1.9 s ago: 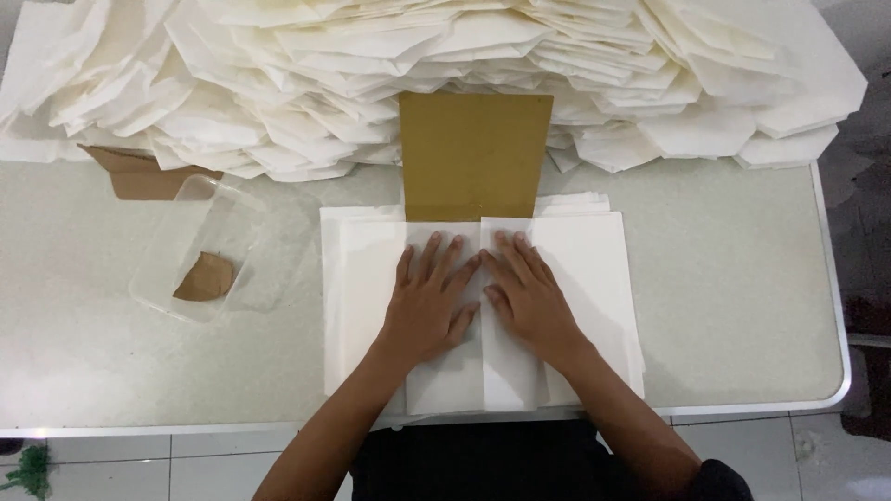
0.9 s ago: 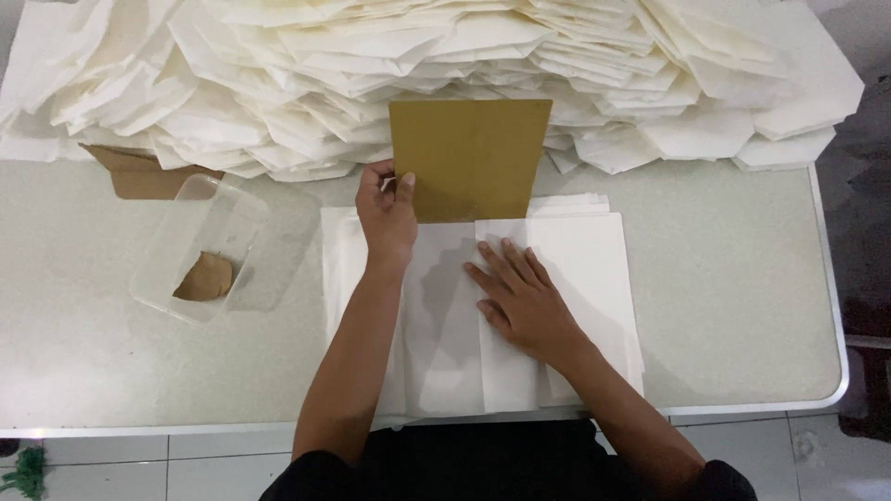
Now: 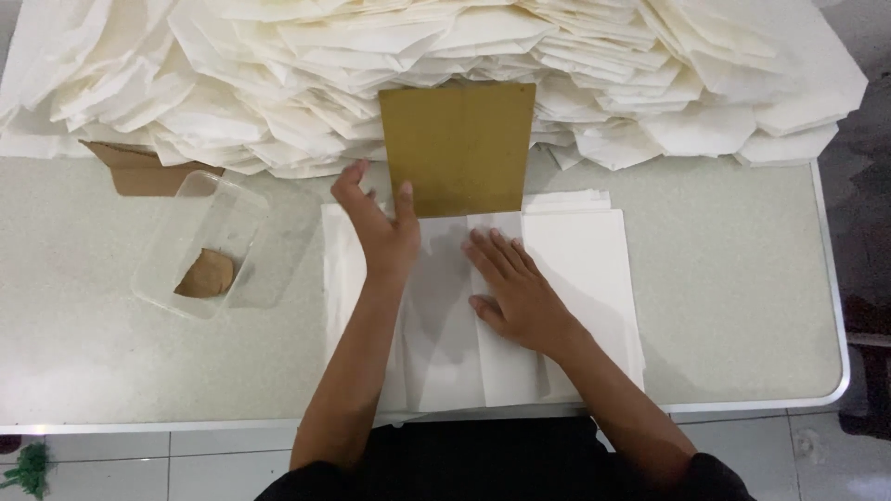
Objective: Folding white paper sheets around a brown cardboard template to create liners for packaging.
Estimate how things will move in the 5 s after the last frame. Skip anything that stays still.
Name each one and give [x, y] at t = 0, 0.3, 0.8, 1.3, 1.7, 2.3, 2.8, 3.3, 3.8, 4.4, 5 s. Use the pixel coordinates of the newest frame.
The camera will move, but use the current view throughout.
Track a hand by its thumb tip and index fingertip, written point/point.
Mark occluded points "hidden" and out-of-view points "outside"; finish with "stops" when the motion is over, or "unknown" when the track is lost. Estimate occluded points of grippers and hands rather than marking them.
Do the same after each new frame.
left hand: [405, 185]/[373, 165] [469, 268]/[476, 254] [485, 270]/[494, 254] [484, 268]/[493, 255] [485, 269]/[493, 257] [485, 270]/[494, 256] [486, 268]/[493, 254] [486, 271]/[489, 259] [418, 260]/[412, 237] [426, 357]/[403, 378] [484, 330]/[482, 291]
right hand: [473, 300]/[465, 248] [478, 298]/[490, 248] [523, 214]/[548, 190] [521, 270]/[550, 226] [521, 321]/[547, 262] [507, 347]/[530, 253] [510, 353]/[526, 256] [499, 335]/[509, 271] [474, 283]/[464, 252] [477, 283]/[468, 248] [498, 260]/[475, 235]

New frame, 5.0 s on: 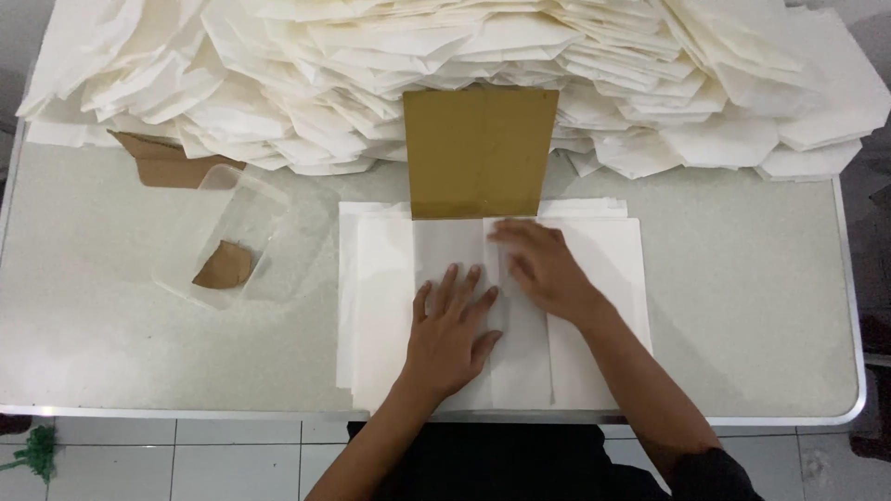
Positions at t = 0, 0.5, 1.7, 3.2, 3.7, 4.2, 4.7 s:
brown cardboard template: [479, 153] [483, 192] [478, 250] [486, 327] [495, 348] [478, 345] [477, 320]
folded white paper sheet: [480, 315] [481, 313] [479, 363] [629, 249] [532, 220] [490, 220] [480, 196]
left hand: [496, 331]/[495, 292] [498, 330]/[495, 291] [451, 312]/[428, 274] [446, 321]/[465, 308] [414, 244]/[462, 262] [446, 246]/[448, 240] [441, 224]/[416, 216]
right hand: [512, 261]/[490, 236] [553, 199]/[557, 188] [537, 255]/[554, 224] [468, 261]/[491, 258] [421, 359]/[426, 340] [457, 335]/[473, 320] [543, 227]/[548, 209]

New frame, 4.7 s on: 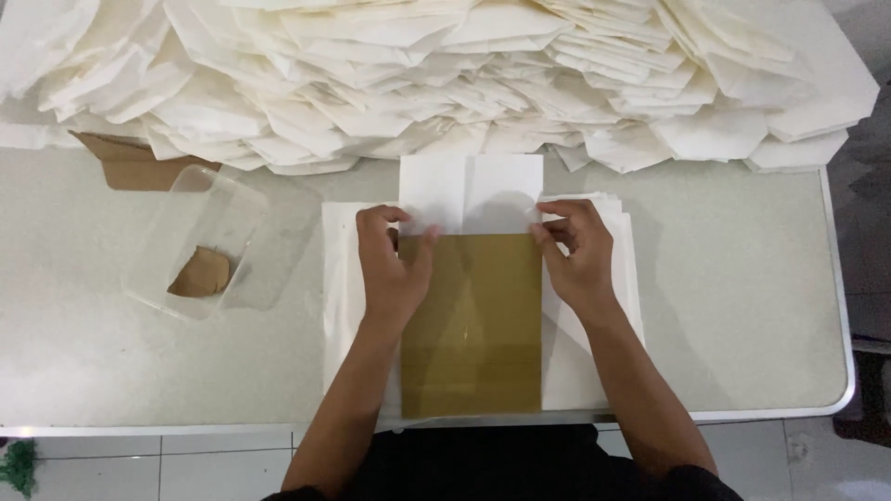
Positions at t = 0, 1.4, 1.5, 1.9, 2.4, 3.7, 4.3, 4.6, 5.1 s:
brown cardboard template: [471, 324] [473, 344] [473, 345] [477, 335] [462, 340] stops
folded white paper sheet: [471, 195] [464, 231] [464, 232] [463, 221] [463, 236] [469, 243] stops
left hand: [430, 225]/[404, 218] [439, 260]/[450, 254] [437, 265]/[450, 250] [436, 250]/[466, 241] [447, 282]/[473, 277] [449, 265]/[470, 239] [467, 253]/[486, 218] [482, 299]/[490, 218] [482, 308]/[493, 220]
right hand: [536, 226]/[541, 207] [506, 258]/[485, 250] [505, 257]/[484, 253] [506, 249]/[477, 240] [486, 271]/[468, 259] [466, 302]/[452, 298] [487, 279]/[476, 273] [499, 276]/[492, 269] [489, 277]/[493, 275]

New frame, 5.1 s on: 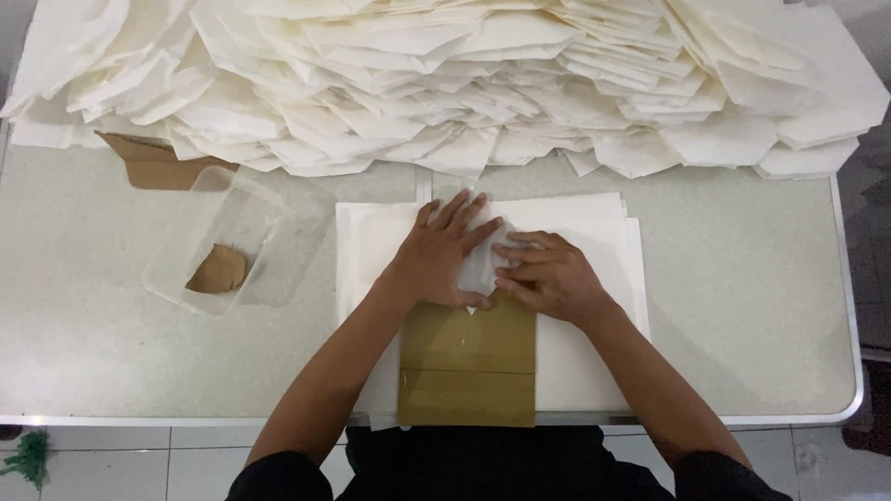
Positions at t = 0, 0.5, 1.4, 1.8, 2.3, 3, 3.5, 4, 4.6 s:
left hand: [489, 310]/[501, 223] [492, 310]/[487, 213] [505, 293]/[473, 206] [489, 291]/[449, 228] [490, 269]/[459, 215] [496, 359]/[479, 303] [434, 282]/[438, 267] [444, 246]/[431, 230] [450, 245]/[435, 232]
right hand: [496, 279]/[500, 277] [487, 252]/[491, 214] [475, 232]/[468, 188] [475, 226]/[466, 189] [482, 225]/[468, 189] [481, 229]/[469, 189] [476, 229]/[468, 190] [486, 247]/[511, 211] [484, 259]/[507, 231]

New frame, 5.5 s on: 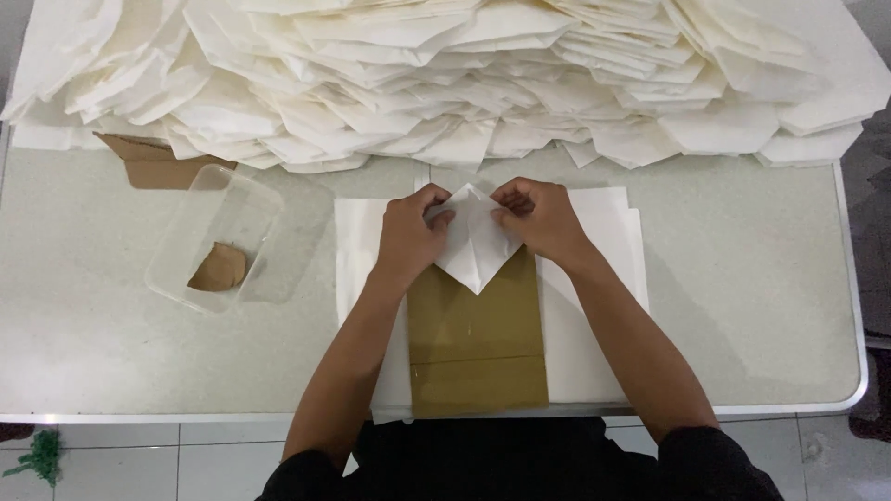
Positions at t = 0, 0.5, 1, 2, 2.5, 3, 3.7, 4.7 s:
left hand: [447, 214]/[449, 205] [449, 206]/[456, 202] [455, 204]/[456, 204] [442, 221]/[450, 209] [451, 222]/[460, 221] [447, 237]/[465, 232] [440, 241]/[447, 221] [448, 236]/[462, 224]
right hand: [496, 216]/[494, 204] [499, 198]/[491, 192] [481, 209]/[472, 194] [479, 225]/[469, 228] [477, 241]/[472, 237] [494, 278]/[486, 244] [498, 241]/[490, 208] [490, 252]/[487, 219]

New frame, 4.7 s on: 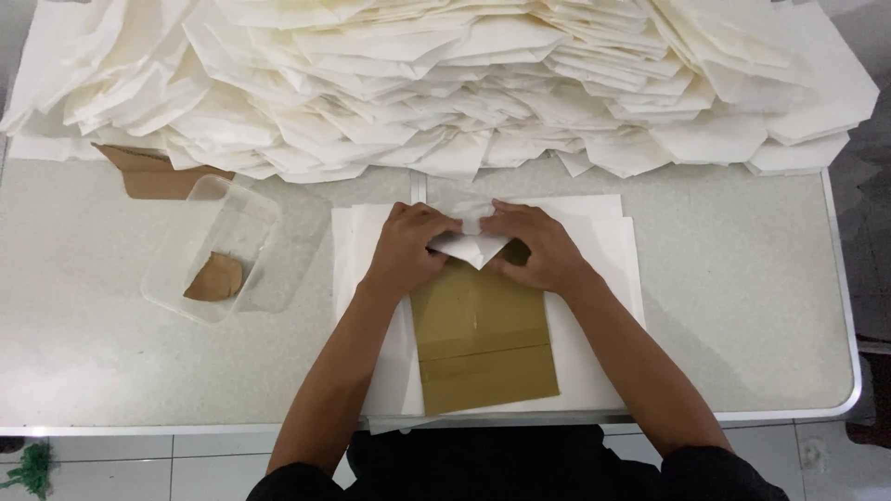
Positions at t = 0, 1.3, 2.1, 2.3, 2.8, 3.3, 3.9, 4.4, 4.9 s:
folded white paper sheet: [473, 237] [471, 232] [469, 232] [469, 233] [470, 234] [469, 233] [469, 235] [471, 216] [466, 215]
left hand: [444, 246]/[458, 234] [459, 253]/[457, 249] [454, 237]/[452, 231] [459, 233]/[456, 226] [459, 243]/[466, 222] [455, 237]/[460, 220] [463, 266]/[462, 239] [448, 222]/[453, 220] [447, 216]/[440, 215]
right hand: [486, 262]/[482, 229] [485, 246]/[487, 242] [481, 233]/[479, 218] [479, 235]/[476, 226] [482, 240]/[475, 225] [477, 234]/[476, 227] [474, 262]/[479, 240] [493, 221]/[490, 215] [486, 215]/[493, 211]

